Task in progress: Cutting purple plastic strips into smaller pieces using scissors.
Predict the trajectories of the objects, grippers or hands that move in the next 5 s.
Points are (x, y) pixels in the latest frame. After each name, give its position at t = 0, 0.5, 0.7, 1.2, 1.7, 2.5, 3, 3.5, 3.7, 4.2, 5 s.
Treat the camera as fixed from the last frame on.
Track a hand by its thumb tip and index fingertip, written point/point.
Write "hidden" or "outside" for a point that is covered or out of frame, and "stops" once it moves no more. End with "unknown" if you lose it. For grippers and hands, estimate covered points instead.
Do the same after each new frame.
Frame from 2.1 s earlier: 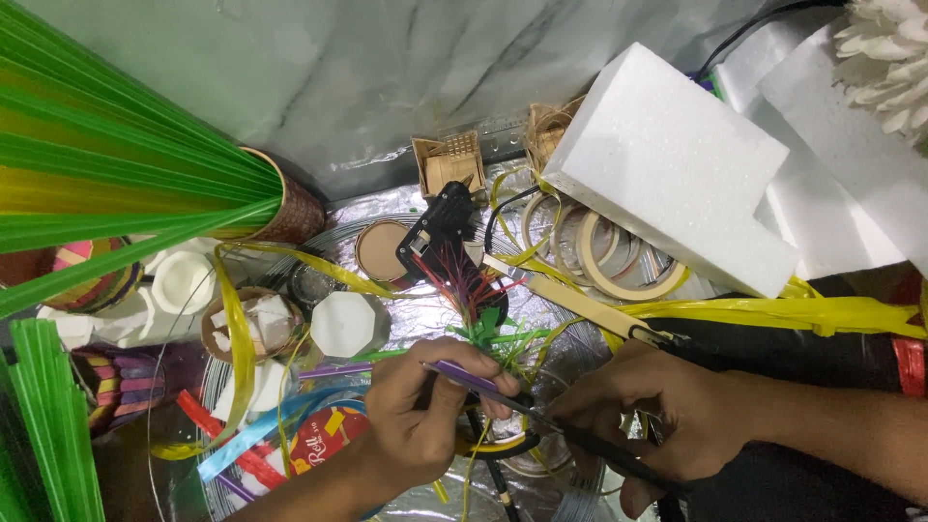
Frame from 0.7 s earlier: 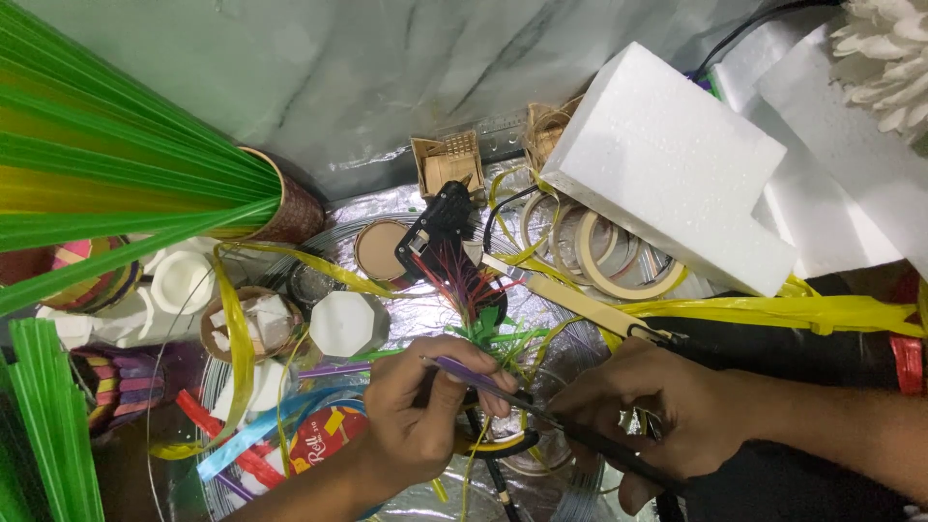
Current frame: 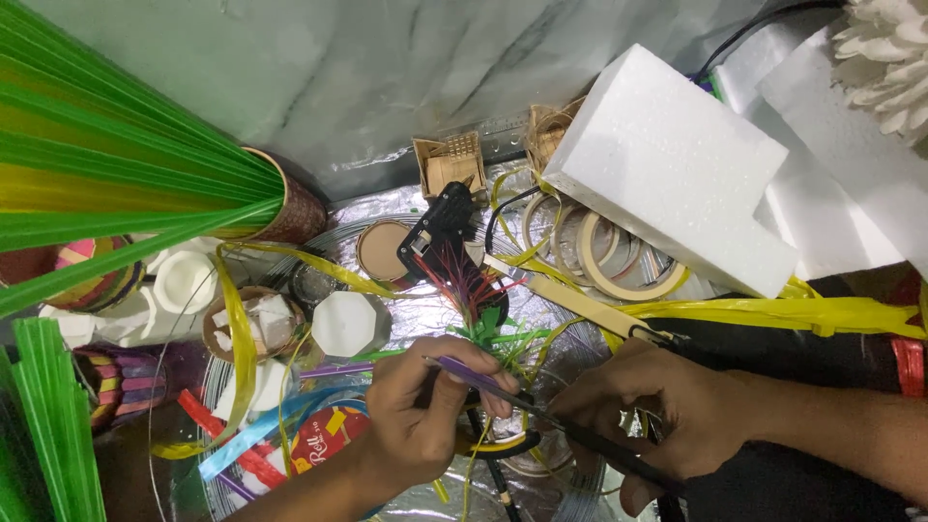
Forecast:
purple plastic strip: (464, 374) (445, 361) (440, 354) (428, 343) (436, 352) (438, 357) (438, 359) (443, 360) (442, 360) (451, 367) (451, 368)
left hand: (457, 367)/(490, 361) (440, 359)/(471, 360) (436, 350)/(465, 352) (427, 340)/(456, 339) (436, 350)/(463, 354) (437, 352)/(464, 356) (439, 353)/(463, 354) (440, 355)/(468, 355) (440, 355)/(467, 356) (442, 362)/(473, 359) (445, 358)/(474, 359)

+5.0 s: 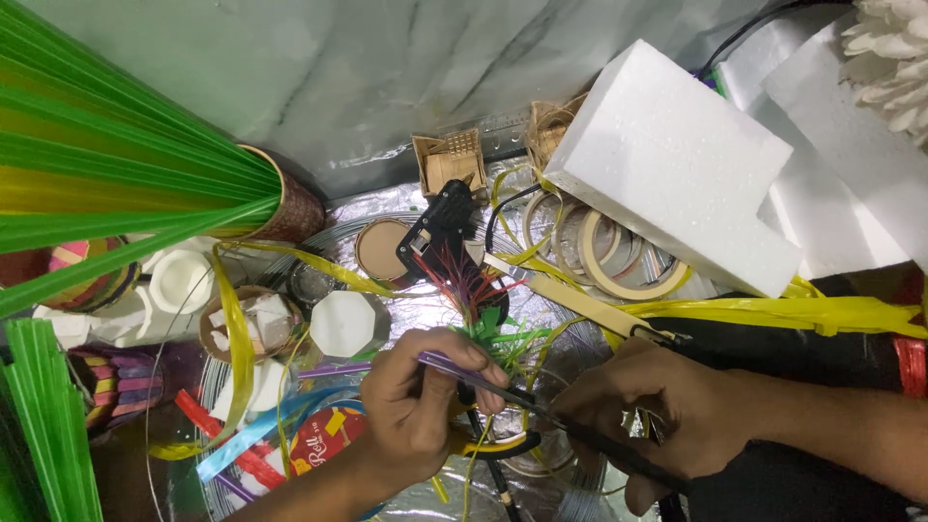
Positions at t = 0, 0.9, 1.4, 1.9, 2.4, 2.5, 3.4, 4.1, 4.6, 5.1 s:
purple plastic strip: (452, 370) (453, 372) (454, 372) (459, 376) (463, 377) (462, 376) (455, 369) (436, 358) (425, 349) (430, 353)
left hand: (446, 360)/(476, 361) (448, 363)/(474, 363) (445, 362)/(476, 362) (450, 369)/(481, 365) (456, 366)/(485, 363) (454, 367)/(486, 363) (448, 364)/(479, 360) (434, 353)/(464, 354) (424, 347)/(452, 345) (432, 350)/(458, 354)

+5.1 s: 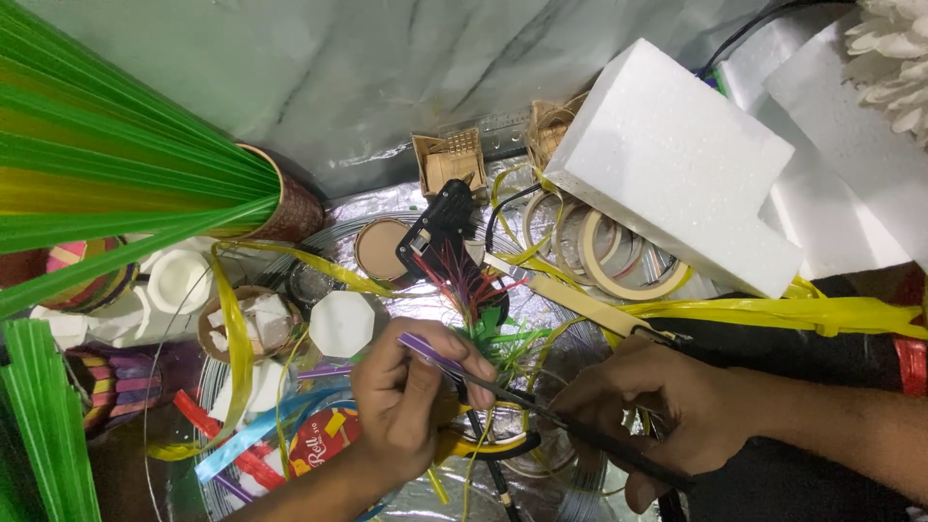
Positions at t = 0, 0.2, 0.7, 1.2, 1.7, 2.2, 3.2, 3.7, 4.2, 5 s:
purple plastic strip: (431, 354) (434, 357) (433, 359) (436, 363) (437, 362) (438, 360) (451, 352) (447, 350) (455, 360) (456, 358)
left hand: (432, 351)/(458, 355) (435, 354)/(461, 358) (434, 355)/(459, 356) (437, 355)/(461, 356) (442, 356)/(465, 358) (447, 360)/(459, 355) (451, 348)/(471, 343) (454, 348)/(468, 341) (454, 353)/(475, 351) (459, 353)/(480, 351)
right hand: (625, 505)/(553, 417) (629, 507)/(550, 421) (630, 510)/(547, 423) (632, 514)/(547, 418) (631, 508)/(545, 421) (627, 512)/(546, 422) (624, 504)/(545, 426) (589, 496)/(544, 434) (596, 511)/(552, 442) (588, 501)/(551, 445)

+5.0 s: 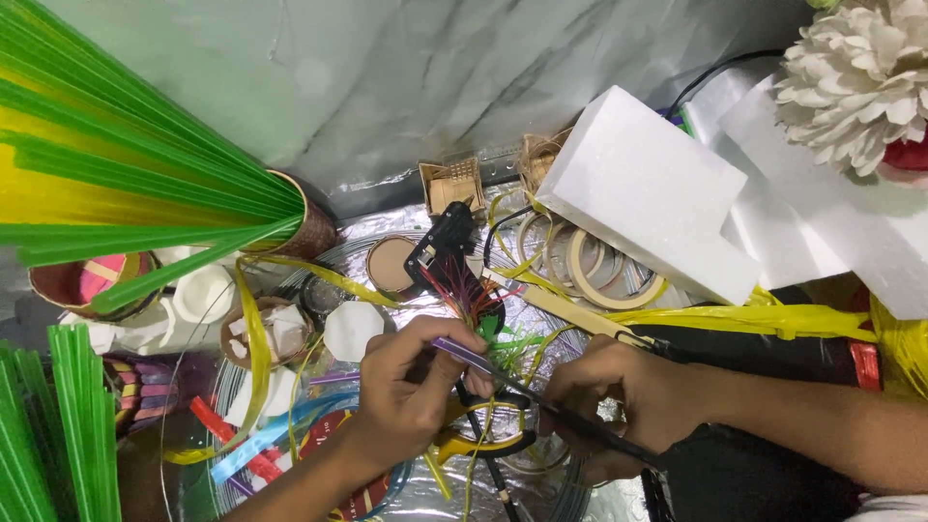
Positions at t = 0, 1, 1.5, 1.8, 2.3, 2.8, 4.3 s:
right hand: (578, 477)/(545, 433) (572, 473)/(543, 430) (574, 474)/(543, 429) (585, 479)/(546, 432) (608, 488)/(563, 447) (595, 493)/(546, 446) (595, 492)/(547, 443)

